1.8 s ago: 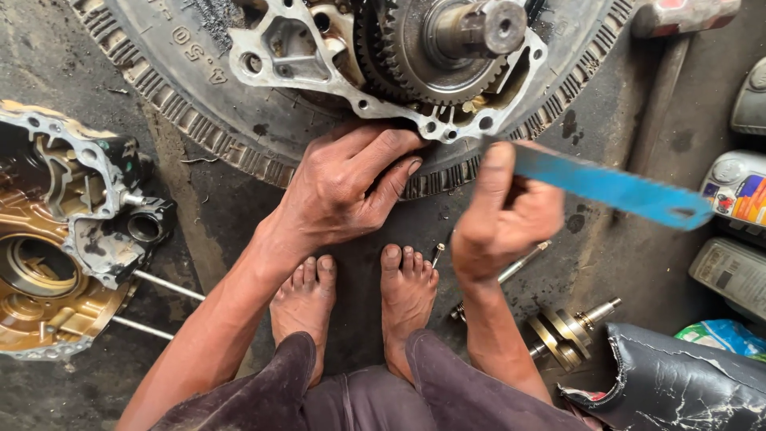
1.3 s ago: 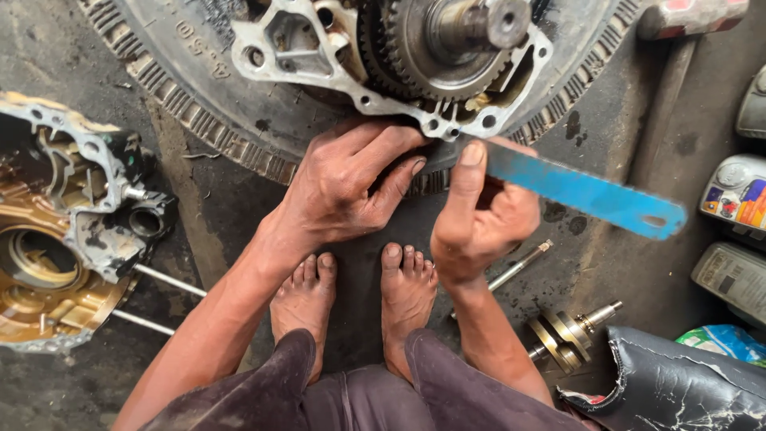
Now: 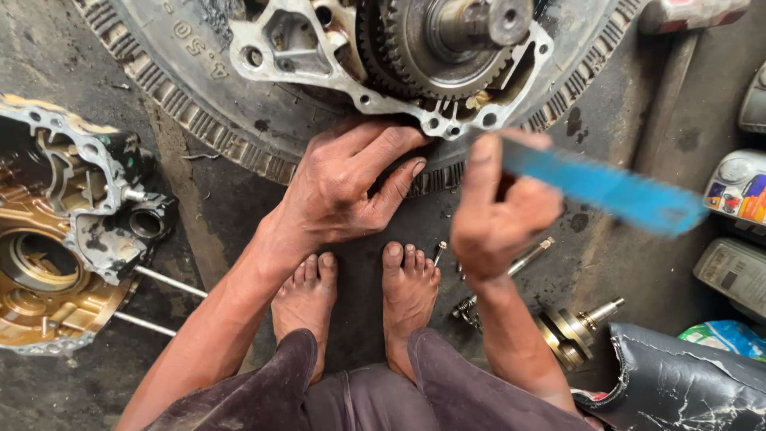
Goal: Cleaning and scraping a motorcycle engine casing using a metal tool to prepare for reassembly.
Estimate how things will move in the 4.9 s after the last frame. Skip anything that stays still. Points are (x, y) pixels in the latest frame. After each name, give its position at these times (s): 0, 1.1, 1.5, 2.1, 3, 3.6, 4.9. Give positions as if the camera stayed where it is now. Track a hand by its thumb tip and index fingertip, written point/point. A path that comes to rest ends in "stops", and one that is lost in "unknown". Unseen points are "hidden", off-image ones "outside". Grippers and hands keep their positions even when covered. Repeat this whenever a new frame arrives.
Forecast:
blue hacksaw blade: (592, 184) (617, 157) (625, 148) (639, 139) outside (627, 12) hidden
engine casing half with gears: (393, 42) (390, 41) (390, 43) (388, 39) (391, 18) (396, 17) (389, 52)
right hand: (497, 139)/(485, 150) (508, 130)/(494, 146) (513, 119)/(498, 145) (521, 121)/(511, 144) (567, 23)/(579, 20) (559, 43)/(574, 57) (575, 59)/(587, 80)

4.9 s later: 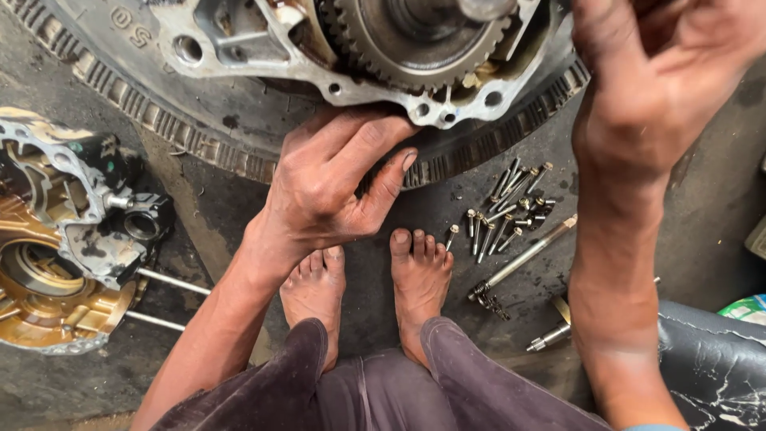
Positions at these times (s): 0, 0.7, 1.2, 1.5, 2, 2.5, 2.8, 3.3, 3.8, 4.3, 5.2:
blue hacksaw blade: hidden hidden (565, 38) (622, 46) hidden hidden hidden hidden hidden outside hidden
engine casing half with gears: (359, 30) (362, 44) (350, 41) (359, 34) (365, 4) outside outside outside outside outside outside
left hand: (406, 151)/(406, 128) (404, 151)/(405, 125) (394, 161)/(394, 137) (398, 162)/(399, 137) (400, 159)/(402, 133) (401, 156)/(402, 129) (399, 152)/(403, 127) (402, 158)/(402, 132) (397, 153)/(397, 125) (396, 159)/(396, 127) (401, 153)/(407, 123)
right hand: (595, 17)/(611, 42) (575, 33)/(589, 92) (555, 59)/(587, 77) (526, 75)/(559, 77) outside/(632, 7) outside outside outside outside outside outside

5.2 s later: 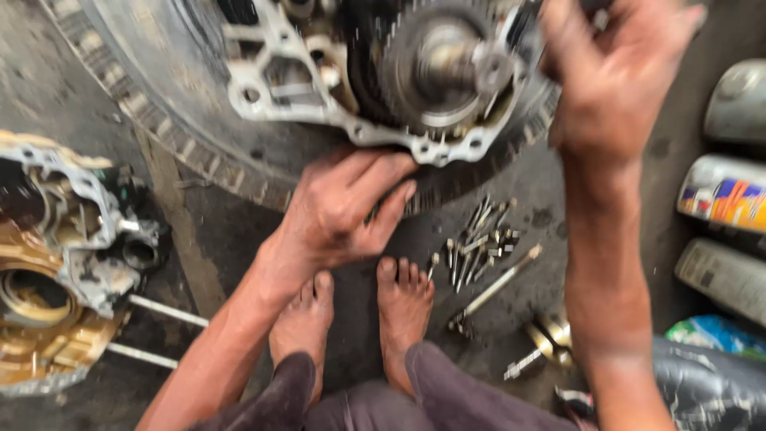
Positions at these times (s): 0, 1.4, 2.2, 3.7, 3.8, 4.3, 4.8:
blue hacksaw blade: hidden outside outside outside outside outside (705, 71)
engine casing half with gears: (385, 50) outside outside outside outside outside outside
right hand: (551, 5)/(568, 35) (553, 11)/(552, 18) outside/(576, 2) outside outside/(577, 5) outside/(571, 33) (602, 66)/(591, 96)

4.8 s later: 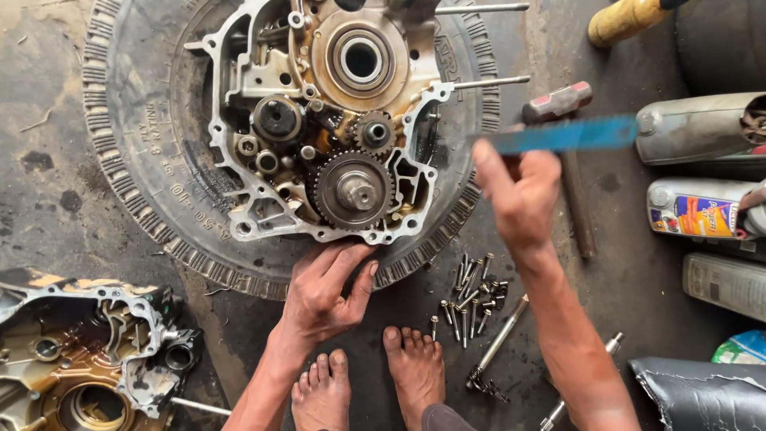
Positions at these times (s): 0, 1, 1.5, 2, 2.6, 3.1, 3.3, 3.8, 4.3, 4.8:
blue hacksaw blade: (557, 136) (517, 136) (483, 209) (443, 331) (390, 364) (523, 278) (535, 233) (622, 93) outside outside
engine casing half with gears: (324, 104) (327, 124) (333, 129) (344, 98) (344, 98) (344, 98) (344, 98) (344, 98) (344, 98) (335, 68)
left hand: (369, 265)/(369, 248) (372, 260)/(371, 243) (372, 261)/(373, 245) (376, 329)/(371, 314) (330, 378)/(330, 378) (264, 321)/(260, 331) (224, 307)/(249, 312) (222, 303)/(225, 305) (205, 5)/outside (233, 25)/(235, 16)
right hand: (486, 146)/(488, 167) (457, 178)/(457, 189) (437, 234)/(443, 240) (398, 347)/(394, 340) (352, 379)/(350, 375) (473, 265)/(461, 266) (494, 214)/(482, 232) (588, 81)/(574, 107) outside outside

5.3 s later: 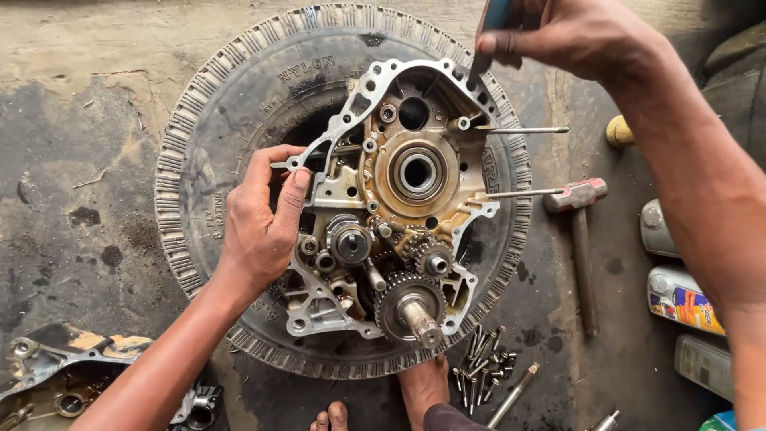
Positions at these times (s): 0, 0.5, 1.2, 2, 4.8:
blue hacksaw blade: (492, 22) (474, 22) (453, 27) (463, 50) hidden
engine casing half with gears: (388, 204) (391, 200) (387, 196) (387, 196) (390, 188)
left hand: (302, 169)/(299, 153) (307, 169)/(302, 152) (305, 164)/(294, 153) (306, 164)/(294, 155) (308, 154)/(296, 146)
right hand: (486, 46)/(487, 43) (463, 52)/(462, 36) (456, 37)/(449, 37) (469, 52)/(474, 67) unknown

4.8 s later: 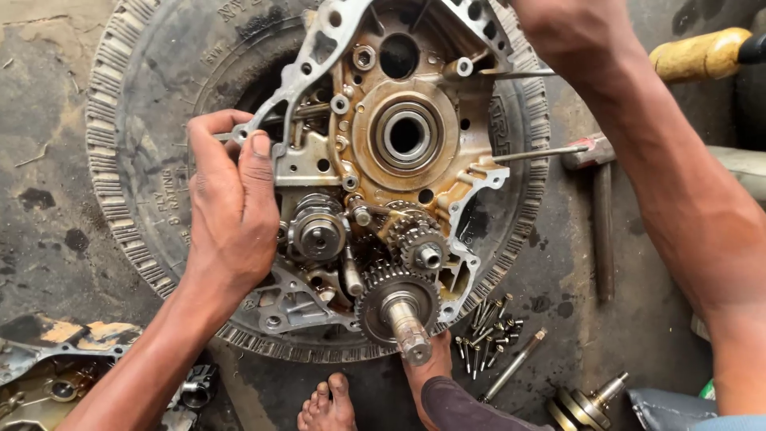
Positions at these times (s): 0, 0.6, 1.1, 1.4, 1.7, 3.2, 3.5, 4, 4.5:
blue hacksaw blade: hidden hidden hidden hidden hidden (563, 47) (755, 160) outside (453, 328)
engine casing half with gears: (371, 175) (368, 173) (369, 173) (370, 173) (374, 176) (376, 181) (374, 176) (320, 334) (320, 334)
left hand: (261, 136)/(247, 123) (259, 140)/(245, 126) (259, 140)/(245, 128) (262, 138)/(248, 126) (264, 138)/(250, 125) (257, 141)/(250, 133) (252, 151)/(235, 132) (339, 409)/(351, 358) (283, 353)/(299, 332)

